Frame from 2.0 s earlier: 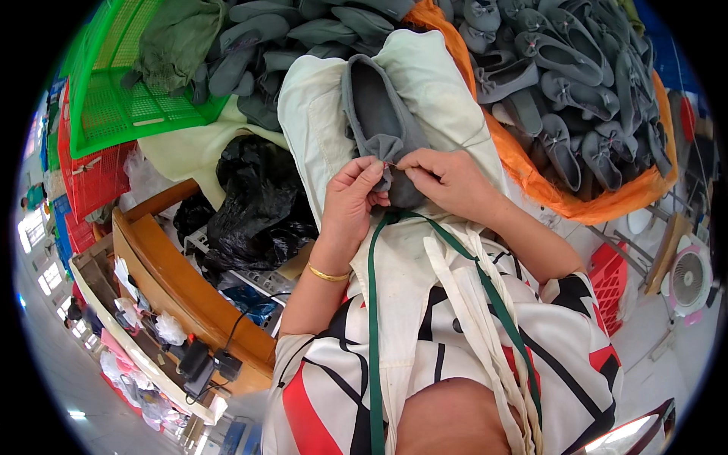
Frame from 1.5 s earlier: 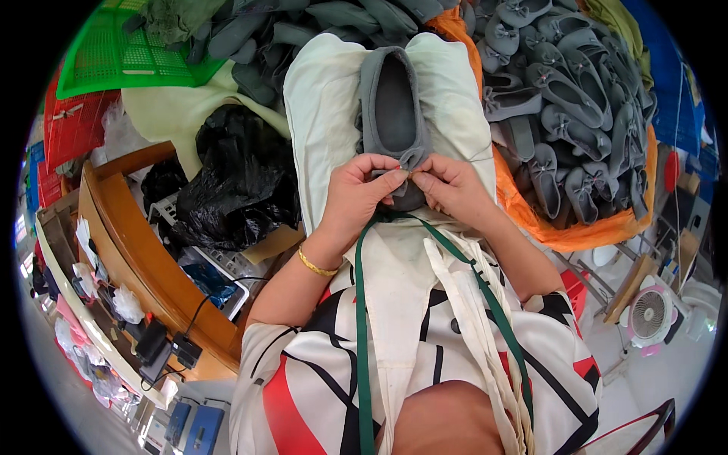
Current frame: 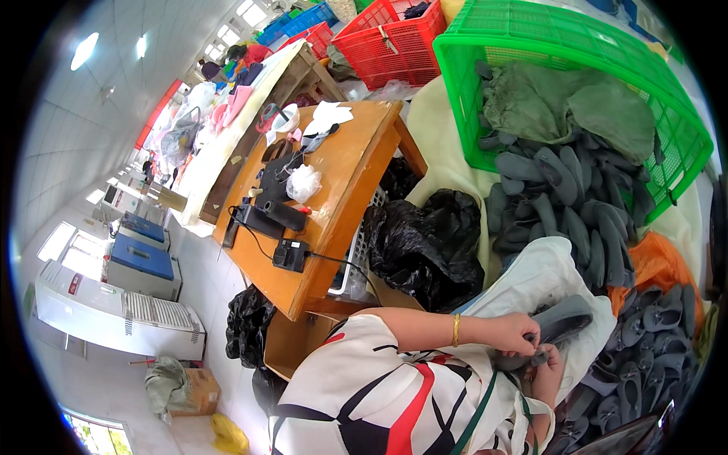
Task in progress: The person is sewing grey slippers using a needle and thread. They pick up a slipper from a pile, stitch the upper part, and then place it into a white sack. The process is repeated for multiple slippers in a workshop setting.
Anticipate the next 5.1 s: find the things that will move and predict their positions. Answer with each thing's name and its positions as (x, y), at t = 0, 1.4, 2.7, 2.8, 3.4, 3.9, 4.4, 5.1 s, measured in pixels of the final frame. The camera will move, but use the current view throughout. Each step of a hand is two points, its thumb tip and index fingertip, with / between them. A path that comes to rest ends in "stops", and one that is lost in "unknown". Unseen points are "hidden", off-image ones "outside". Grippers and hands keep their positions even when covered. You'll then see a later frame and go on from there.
sewing needle with thread: hidden outside (518, 353) (518, 352) (529, 334) (540, 328) (662, 403) (517, 353)
left hand: (530, 353)/(528, 349) (507, 351)/(514, 347) (500, 349)/(514, 351) (499, 349)/(514, 351) (499, 354)/(515, 354) (507, 344)/(517, 343) (509, 348)/(518, 346) (503, 349)/(509, 343)

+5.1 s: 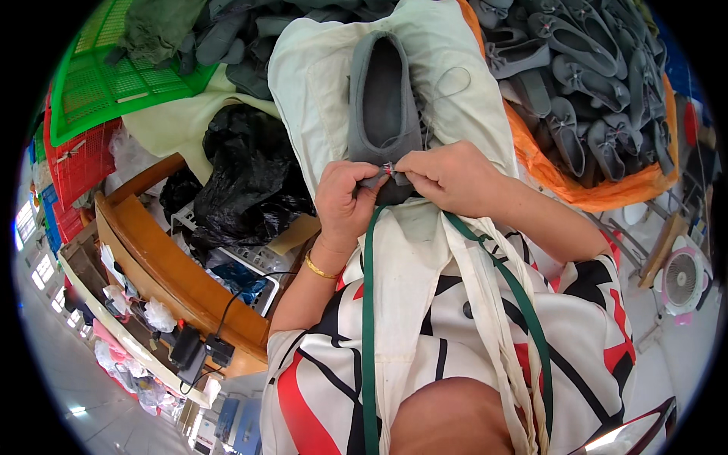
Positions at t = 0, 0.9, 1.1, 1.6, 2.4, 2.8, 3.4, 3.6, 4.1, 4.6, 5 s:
grey slipper with bow: (383, 114) (384, 114) (383, 112) (381, 110) (373, 108) (386, 115) (378, 110) (376, 111) (378, 112) (289, 113) (342, 114)
sewing needle with thread: (395, 168) (390, 167) (385, 164) (376, 163) (371, 107) (368, 114) (365, 123) (365, 96) (379, 105) (537, 51) (471, 61)
left hand: (382, 178)/(374, 173) (378, 177)/(373, 173) (380, 178)/(376, 172) (380, 183)/(376, 168) (379, 175)/(377, 163) (379, 176)/(377, 162) (375, 174)/(371, 164) (377, 170)/(373, 161) (383, 185)/(362, 181) (214, 99)/(219, 74) (286, 54)/(276, 54)
right hand: (414, 175)/(405, 169) (413, 181)/(407, 170) (406, 181)/(405, 173) (393, 165)/(397, 156) (373, 90)/(375, 110) outside (390, 144)/(394, 139) (374, 119)/(384, 117) (383, 114)/(399, 114) (540, 57)/(548, 62) (475, 69)/(479, 64)

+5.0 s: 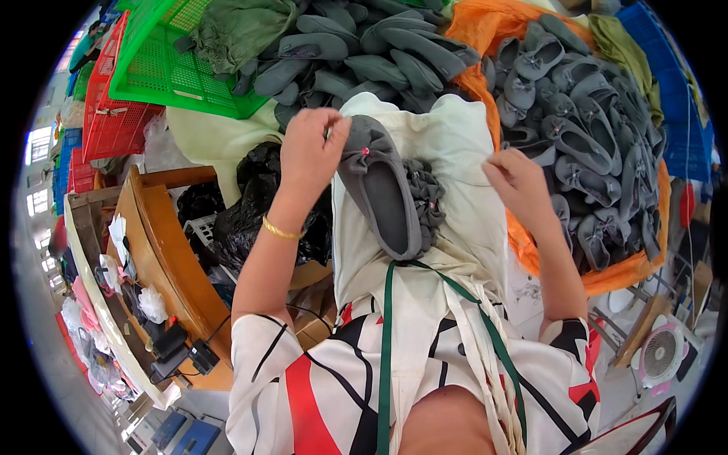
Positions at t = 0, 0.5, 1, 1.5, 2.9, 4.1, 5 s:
grey slipper with bow: (378, 187) (381, 190) (382, 189) (382, 188) (386, 196) (380, 201) (379, 203)
sewing needle with thread: (485, 163) (378, 164) (384, 144) (413, 131) (430, 165) (377, 169) (368, 164)
left hand: (347, 125)/(338, 121) (366, 176)/(357, 166) (369, 178)/(362, 170) (361, 146)/(361, 158) (389, 148)/(357, 154) (363, 157)/(360, 165) (358, 153)/(362, 157)
right hand: (487, 169)/(490, 165) (383, 174)/(379, 156) (384, 175)/(388, 164) (420, 134)/(423, 141) (434, 173)/(430, 170) (385, 181)/(387, 176) (383, 178)/(383, 171)

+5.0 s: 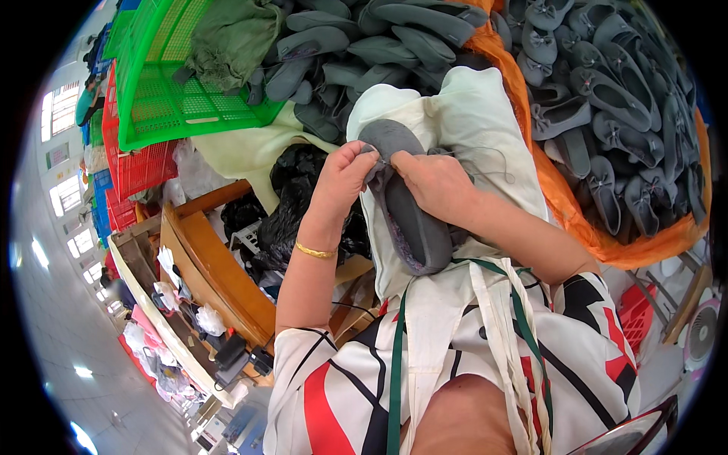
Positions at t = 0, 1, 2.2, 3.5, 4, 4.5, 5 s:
grey slipper with bow: (405, 200) (411, 201) (410, 203) (442, 245) (451, 237) (445, 249) (442, 239)
sewing needle with thread: (387, 162) (402, 107) (391, 106) (503, 227) (553, 193) (461, 214) (485, 192)
left hand: (373, 153)/(379, 156) (380, 153)/(383, 157) (386, 168)/(375, 147) (456, 213)/(453, 210) (455, 229)/(448, 230) (452, 224)/(446, 227) (440, 217)/(439, 220)
right hand: (405, 174)/(404, 167) (408, 101)/(402, 111) (395, 101)/(393, 132) (494, 236)/(506, 230) (553, 214)/(551, 199) (475, 223)/(471, 217) (506, 177)/(500, 182)

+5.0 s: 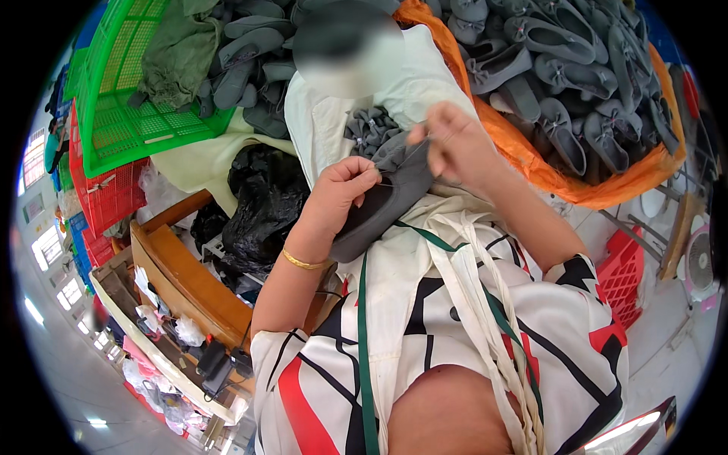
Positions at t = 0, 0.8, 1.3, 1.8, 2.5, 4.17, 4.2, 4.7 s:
grey slipper with bow: (384, 196) (389, 194) (396, 188) (391, 191) (391, 197) (393, 195) (393, 195) (394, 183)
sewing needle with thread: (419, 139) (554, 111) (563, 104) (635, 124) (454, 177) (609, 117) (607, 117) (643, 112)
left hand: (377, 173)/(378, 177) (360, 180)/(352, 186) (390, 178)/(385, 161) (392, 167)/(385, 160) (392, 167)/(382, 172) (401, 184)/(401, 180) (401, 183)/(401, 179) (399, 166)/(395, 172)
right hand: (437, 119)/(431, 125) (566, 101)/(565, 112) (571, 96)/(568, 103) (635, 116)/(631, 120) (459, 188)/(465, 180) (613, 114)/(610, 123) (612, 116)/(608, 125) (645, 111)/(641, 113)

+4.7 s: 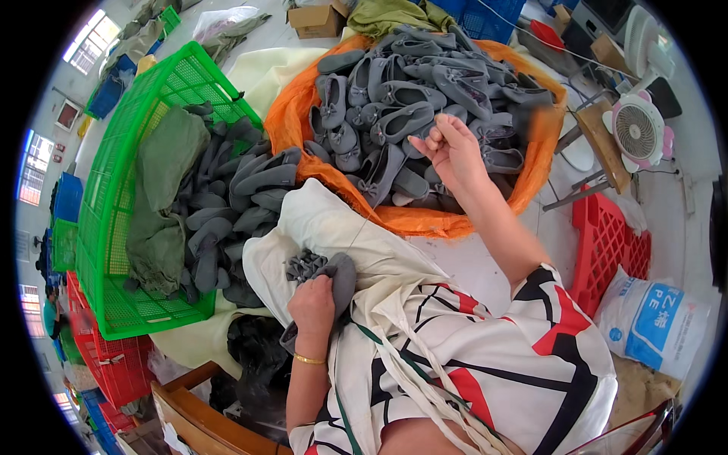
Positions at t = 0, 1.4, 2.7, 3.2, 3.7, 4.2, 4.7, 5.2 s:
grey slipper with bow: (330, 296) (332, 306) (334, 309) (332, 309) (332, 299) (327, 296) (299, 304) (319, 249)
sewing needle with thread: (438, 121) hidden (344, 246) (346, 245) (364, 271) hidden hidden hidden
small dark thread snips: hidden hidden (341, 273) (345, 279) (358, 307) stops
left hand: (328, 283)/(326, 288) (325, 273)/(325, 274) (327, 277)/(328, 280) (327, 279)/(328, 281) (340, 304)/(338, 304) (341, 308)/(337, 301) (336, 305)/(331, 302) (341, 279)/(336, 264)
right hand: (439, 118)/(437, 123) (351, 324)/(360, 303) (346, 280)/(355, 265) (350, 294)/(358, 279) (373, 277)/(369, 271) (346, 249)/(349, 246) (322, 296)/(325, 284) (364, 239)/(366, 240)

